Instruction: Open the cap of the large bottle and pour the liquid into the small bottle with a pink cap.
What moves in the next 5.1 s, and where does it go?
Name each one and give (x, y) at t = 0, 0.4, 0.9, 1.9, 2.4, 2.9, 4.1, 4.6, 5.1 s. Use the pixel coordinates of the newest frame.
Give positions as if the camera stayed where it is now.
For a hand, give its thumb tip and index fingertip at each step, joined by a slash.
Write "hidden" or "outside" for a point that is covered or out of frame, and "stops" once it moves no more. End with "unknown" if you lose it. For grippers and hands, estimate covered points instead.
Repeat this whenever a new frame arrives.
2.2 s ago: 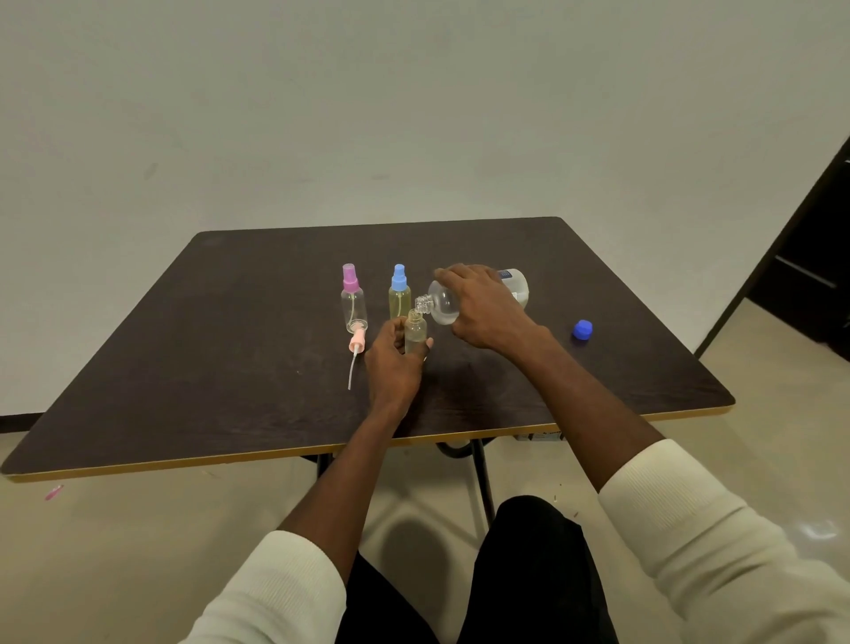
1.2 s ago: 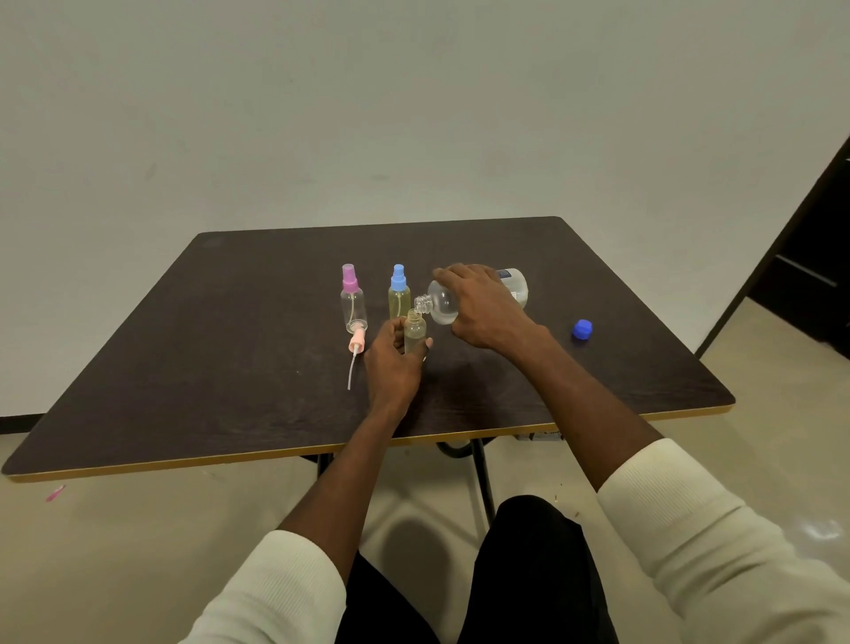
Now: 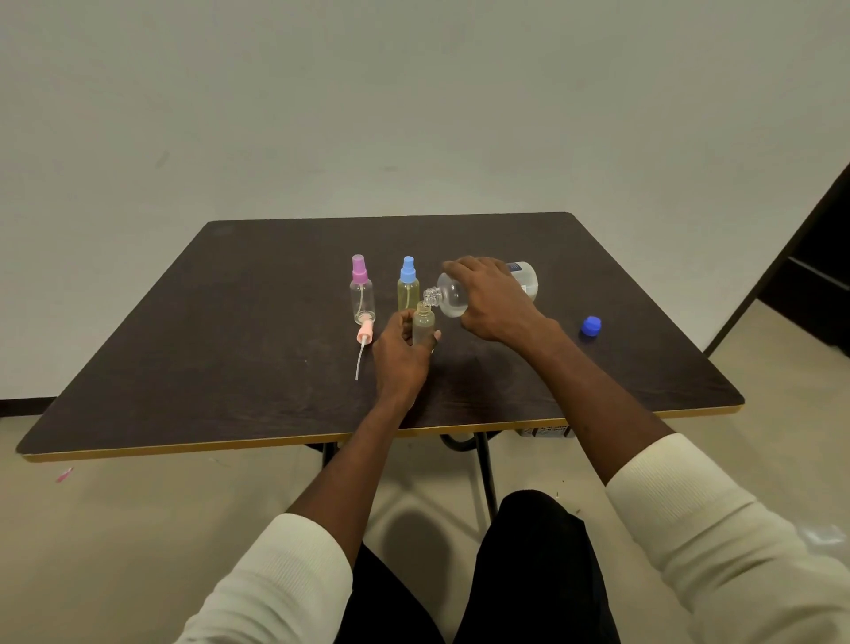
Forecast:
small yellowish clear bottle: (422, 327) (422, 326) (422, 326) (423, 327) (421, 324) (423, 324) (383, 322) (223, 312) (217, 304)
left hand: (436, 332)/(422, 314) (437, 330)/(421, 312) (437, 330)/(423, 314) (437, 330)/(422, 314) (437, 330)/(421, 315) (436, 330)/(421, 313) (397, 326)/(382, 312) (240, 313)/(223, 300) (231, 305)/(216, 294)
right hand: (462, 315)/(446, 265) (460, 315)/(445, 266) (460, 315)/(445, 266) (459, 315)/(446, 266) (451, 323)/(456, 272) (467, 305)/(494, 273) (431, 333)/(420, 328) (301, 338)/(288, 329) (291, 335)/(289, 341)

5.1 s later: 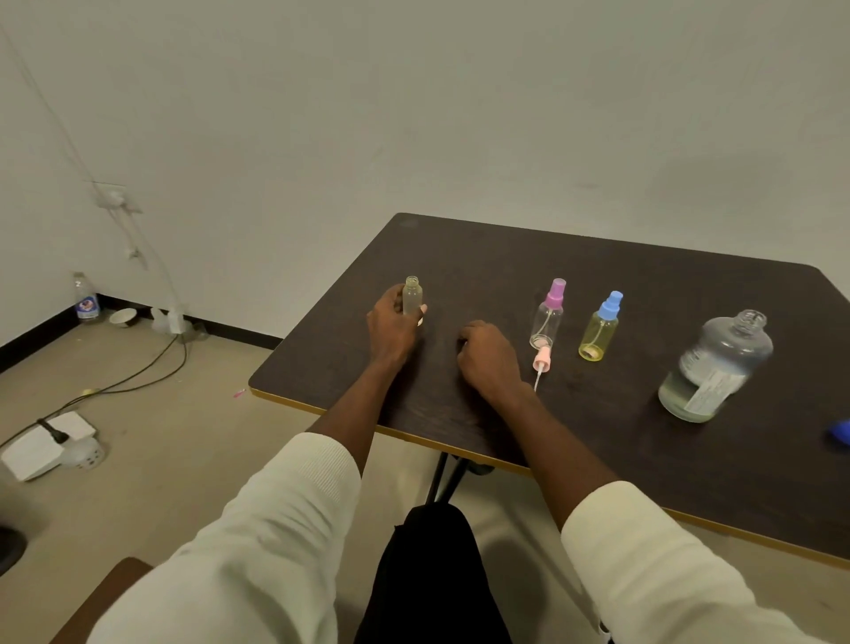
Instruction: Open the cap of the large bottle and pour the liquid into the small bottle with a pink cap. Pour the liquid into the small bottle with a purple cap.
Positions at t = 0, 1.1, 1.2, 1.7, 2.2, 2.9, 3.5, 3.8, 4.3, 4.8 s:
pink spray cap with tube: (542, 360) (542, 360) (542, 355) (538, 357) (437, 326) (428, 324) (437, 325) stops
small clear bottle: (546, 327) (546, 327) (546, 327) (546, 327) (546, 327) (546, 327) (547, 322) (542, 344) (543, 355) (541, 359)
purple spray cap with tube: (555, 293) (555, 293) (555, 293) (555, 293) (555, 293) (555, 293) (554, 292) (548, 309) (546, 317) (546, 321)
left hand: (423, 302)/(411, 289) (556, 353)/(529, 351) (560, 359)/(531, 354) (543, 363)/(529, 360) (439, 332)/(429, 328) (435, 320)/(413, 314) (517, 314)/(512, 305) (544, 325)/(532, 304) (542, 332)/(534, 309) (543, 334)/(539, 311)
right hand: (468, 343)/(463, 348) (577, 364)/(564, 359) (576, 365)/(563, 360) (577, 363)/(565, 359) (520, 356)/(509, 359) (523, 344)/(512, 345) (531, 332)/(546, 314) (535, 345)/(535, 331) (534, 363)/(533, 339) (526, 367)/(543, 361)

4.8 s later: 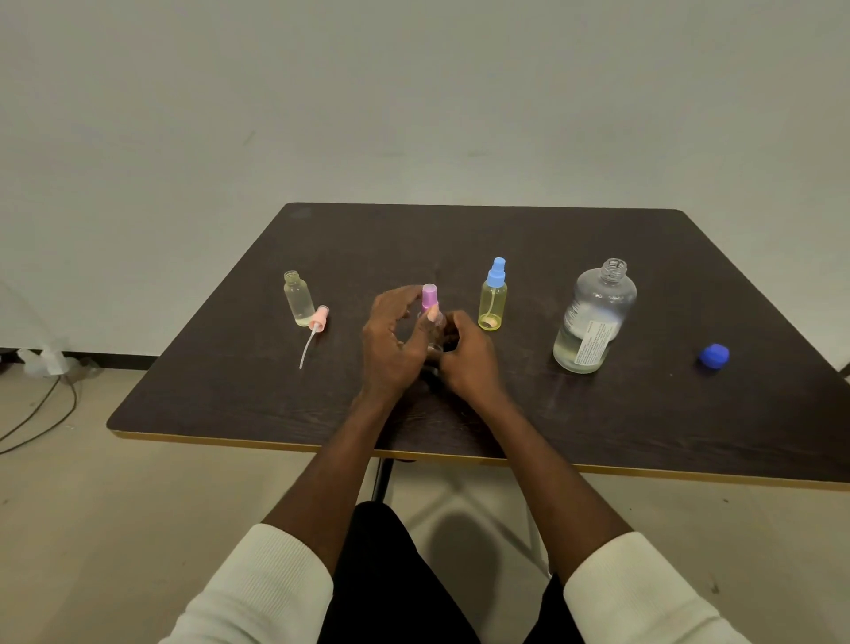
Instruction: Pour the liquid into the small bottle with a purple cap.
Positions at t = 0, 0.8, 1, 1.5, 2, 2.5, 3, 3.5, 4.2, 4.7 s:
purple spray cap with tube: (430, 297) (430, 297) (430, 296) (431, 295) (429, 296) (357, 283) (371, 294) (372, 309) stops
left hand: (431, 312)/(423, 289) (436, 310)/(427, 292) (435, 313)/(415, 295) (438, 313)/(429, 292) (434, 312)/(414, 292) (364, 292)/(351, 296) (373, 287)/(368, 307) (373, 303)/(361, 320) (378, 307)/(360, 317) (367, 304)/(359, 318)

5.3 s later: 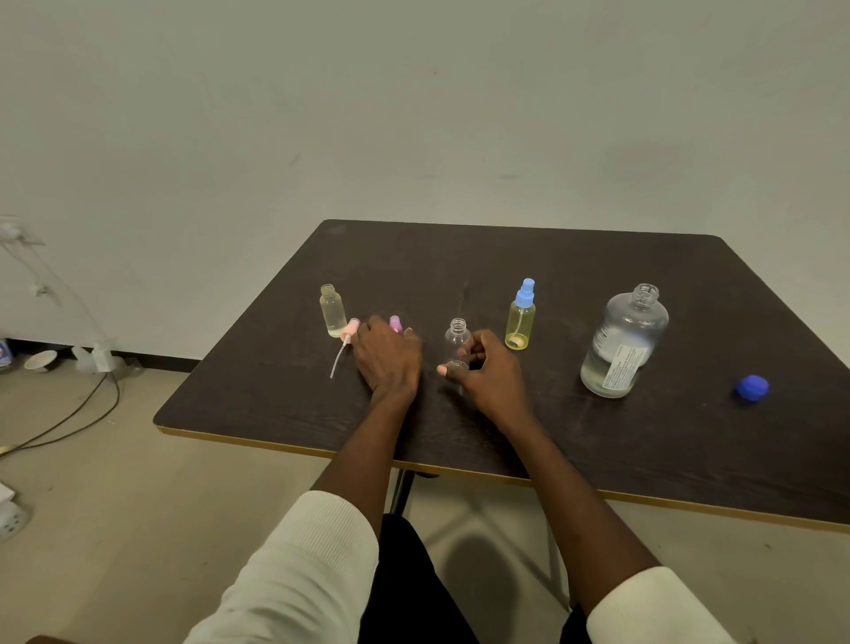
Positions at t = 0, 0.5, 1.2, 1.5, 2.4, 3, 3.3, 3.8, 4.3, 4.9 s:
large clear bottle: (624, 343) (624, 343) (624, 343) (624, 343) (583, 341) (587, 347) (589, 345) (591, 341) (590, 336) (591, 332)
small clear bottle: (457, 345) (456, 345) (475, 349) (513, 353) (517, 360) stops
left hand: (398, 321)/(386, 330) (431, 319)/(415, 312) (495, 361)/(474, 336) (530, 365)/(511, 341) (534, 367)/(519, 333) stops
right hand: (440, 368)/(463, 356) (440, 368)/(462, 354) (517, 365)/(531, 354) (584, 339)/(676, 326) (550, 362)/(566, 316) (546, 368)/(560, 315) (548, 369)/(561, 311) (551, 363)/(562, 304) (550, 357)/(558, 300) (553, 354)/(556, 300)

